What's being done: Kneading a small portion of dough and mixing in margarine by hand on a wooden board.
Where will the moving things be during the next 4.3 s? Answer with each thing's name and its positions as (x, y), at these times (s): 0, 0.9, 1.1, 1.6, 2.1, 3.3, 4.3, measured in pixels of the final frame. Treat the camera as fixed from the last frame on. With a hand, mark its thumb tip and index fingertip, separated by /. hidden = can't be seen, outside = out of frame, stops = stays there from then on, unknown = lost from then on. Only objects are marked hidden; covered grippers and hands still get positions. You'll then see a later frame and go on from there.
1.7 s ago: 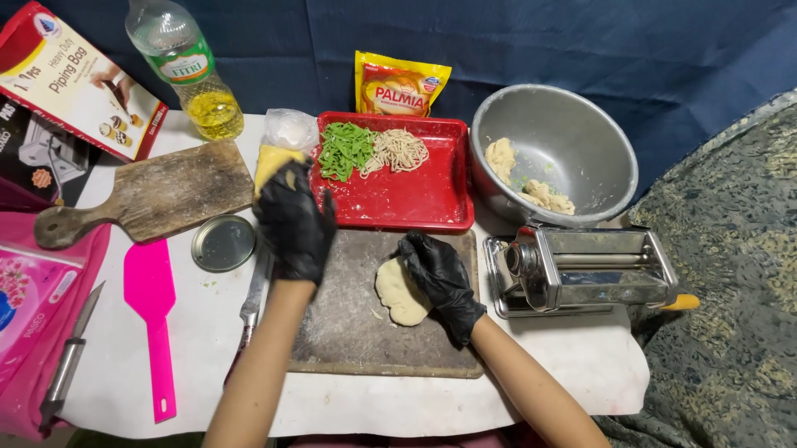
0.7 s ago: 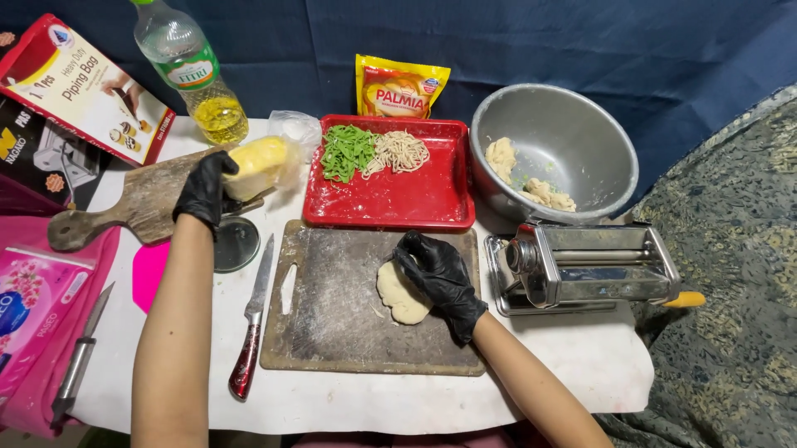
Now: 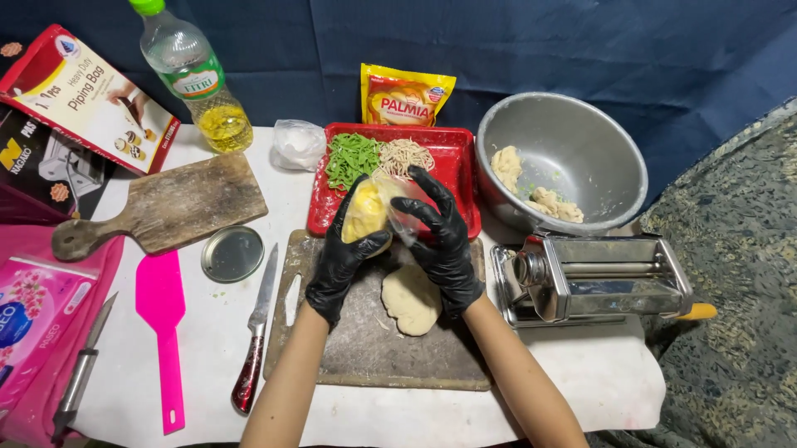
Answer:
yellow margarine block in clear plastic bag: (367, 214) (380, 217) (377, 216) (386, 225) (394, 266) (375, 225) (372, 220)
left hand: (400, 230)/(364, 177) (395, 246)/(374, 194) (393, 248)/(370, 192) (390, 246)/(383, 208) unknown
right hand: (391, 223)/(394, 197) (448, 214)/(470, 211) (447, 225)/(448, 220) (433, 227)/(439, 217) (430, 206)/(426, 209) (429, 223)/(436, 209) (417, 219)/(398, 202)

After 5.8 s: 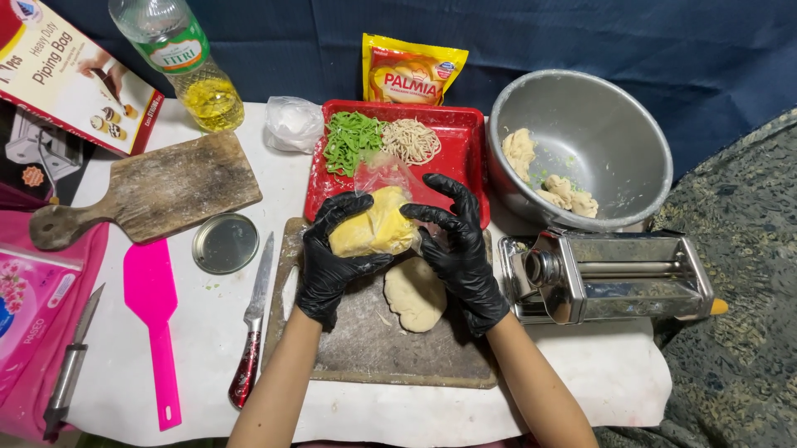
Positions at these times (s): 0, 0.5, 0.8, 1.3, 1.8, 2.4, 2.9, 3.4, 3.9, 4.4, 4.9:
yellow margarine block in clear plastic bag: (375, 227) (374, 230) (378, 239) (378, 236) (384, 245) (376, 241) (381, 248) (375, 255) (374, 258) (374, 260) (378, 268)
right hand: (415, 226)/(403, 206) (412, 229)/(423, 206) (421, 229)/(424, 222) (434, 221)/(442, 224) (445, 229)/(438, 230) (388, 284)/(399, 232) (376, 285)/(391, 222) (389, 299)/(388, 234) (389, 300)/(388, 250) (388, 301)/(393, 263) (405, 309)/(399, 277)

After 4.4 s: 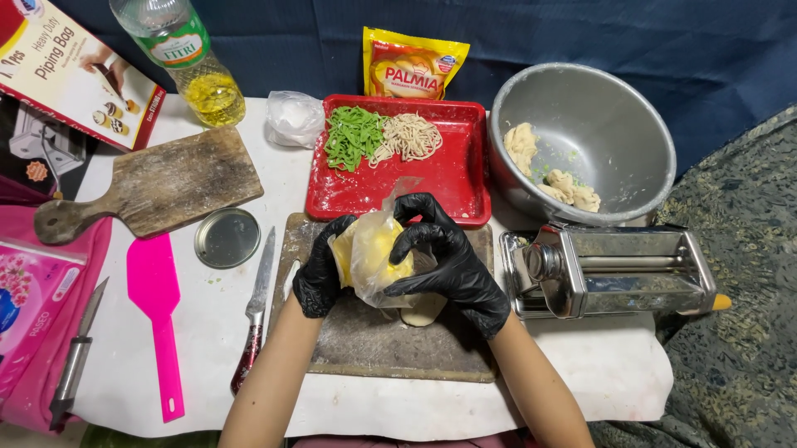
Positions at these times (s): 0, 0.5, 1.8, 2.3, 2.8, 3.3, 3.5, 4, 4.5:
yellow margarine block in clear plastic bag: (374, 253) (378, 261) (380, 232) (382, 236) (379, 240) (281, 159) (285, 153) (277, 163) (277, 163)
small smooth portion of pale dough: (421, 310) (421, 310) (421, 310) (421, 310) (421, 310) (421, 310) (421, 310) (404, 295) (407, 295)
left hand: (366, 208)/(386, 216) (360, 219)/(379, 219) (356, 230)/(367, 206) (380, 244)/(367, 189) (371, 249)/(363, 202) (268, 143)/(289, 154) (270, 168)/(275, 158) (365, 221)/(356, 209) (407, 253)/(389, 259)
right hand: (387, 293)/(392, 256) (404, 301)/(398, 270) (461, 210)/(480, 172) (377, 272)/(410, 238) (434, 242)/(420, 194) (457, 193)/(416, 197) (437, 206)/(416, 201) (400, 335)/(403, 280) (402, 343)/(415, 295)

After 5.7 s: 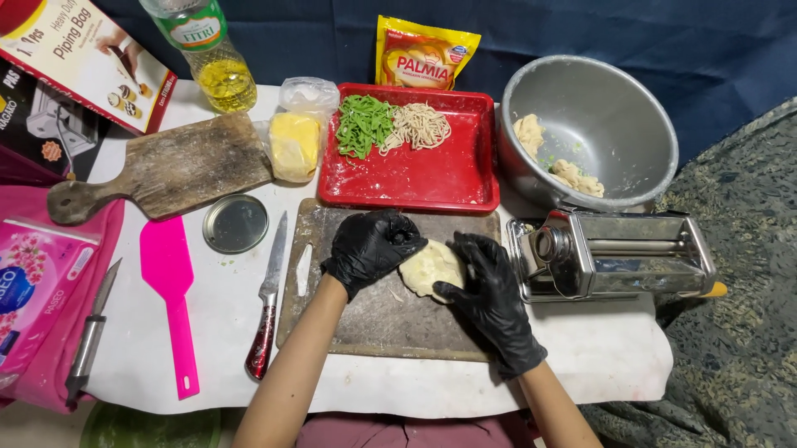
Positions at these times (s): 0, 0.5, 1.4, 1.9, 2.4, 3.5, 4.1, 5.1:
small smooth portion of pale dough: (431, 270) (430, 270) (435, 289) (432, 275) (448, 254) (427, 248) (440, 248) (428, 218)
left hand: (423, 247)/(411, 239) (434, 263)/(425, 242) (427, 279)/(423, 270) (430, 256)/(428, 250) (430, 249)/(434, 234) (429, 237)/(422, 240) (422, 233)/(402, 223) (443, 224)/(415, 200)
right hand: (429, 287)/(446, 253) (435, 265)/(437, 243) (440, 286)/(441, 262) (435, 268)/(432, 250) (457, 251)/(455, 230) (437, 248)/(438, 233) (449, 253)/(455, 227) (469, 211)/(440, 205)

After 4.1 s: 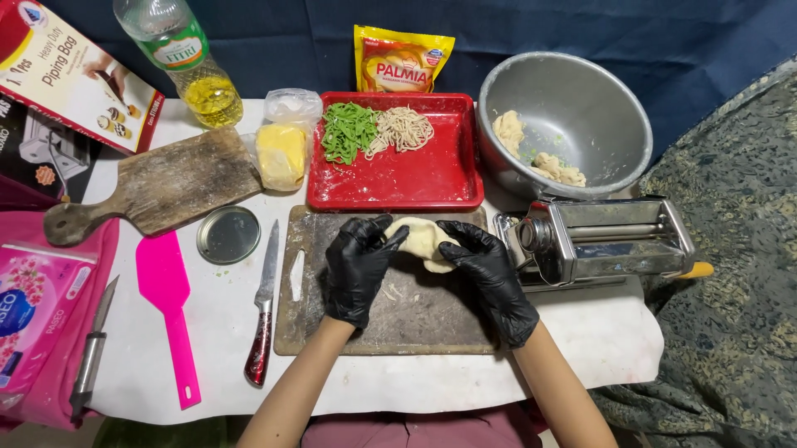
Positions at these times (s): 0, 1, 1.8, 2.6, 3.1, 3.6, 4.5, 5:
small smooth portion of pale dough: (422, 241) (410, 215) (401, 224) (436, 227) (459, 237) (406, 230) (428, 248) (428, 244)
left hand: (406, 230)/(387, 221) (425, 218)/(397, 197) (412, 196)/(415, 222) (418, 202)/(415, 217) (362, 183)/(415, 183) (418, 204)/(412, 199) (408, 211)/(402, 198) (420, 215)/(423, 243)
right hand: (432, 247)/(438, 221) (452, 206)/(425, 203) (480, 190)/(431, 190) (415, 226)/(429, 202) (438, 215)/(449, 241) (431, 205)/(416, 206) (447, 208)/(436, 231) (449, 214)/(438, 235)

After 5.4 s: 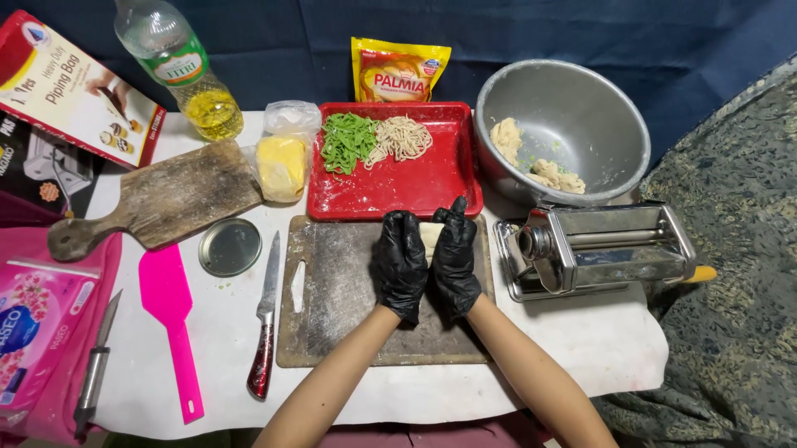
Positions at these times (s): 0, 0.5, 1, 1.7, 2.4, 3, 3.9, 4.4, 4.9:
small smooth portion of pale dough: (430, 241) (439, 233) (440, 234) (442, 236) (443, 236) (442, 226) (439, 234) (438, 238) (449, 234)
left hand: (408, 217)/(408, 218) (428, 202)/(427, 205) (413, 203)/(427, 226) (437, 207)/(431, 209) (425, 199)/(421, 206) (441, 209)/(435, 204) (431, 205)/(435, 228) (425, 201)/(430, 228) (436, 203)/(433, 210)
right hand: (454, 201)/(433, 227) (458, 189)/(447, 206) (439, 207)/(435, 229) (460, 206)/(446, 218) (474, 196)/(448, 216) (454, 199)/(444, 215) (454, 201)/(442, 225) (455, 202)/(442, 226) (471, 201)/(448, 217)

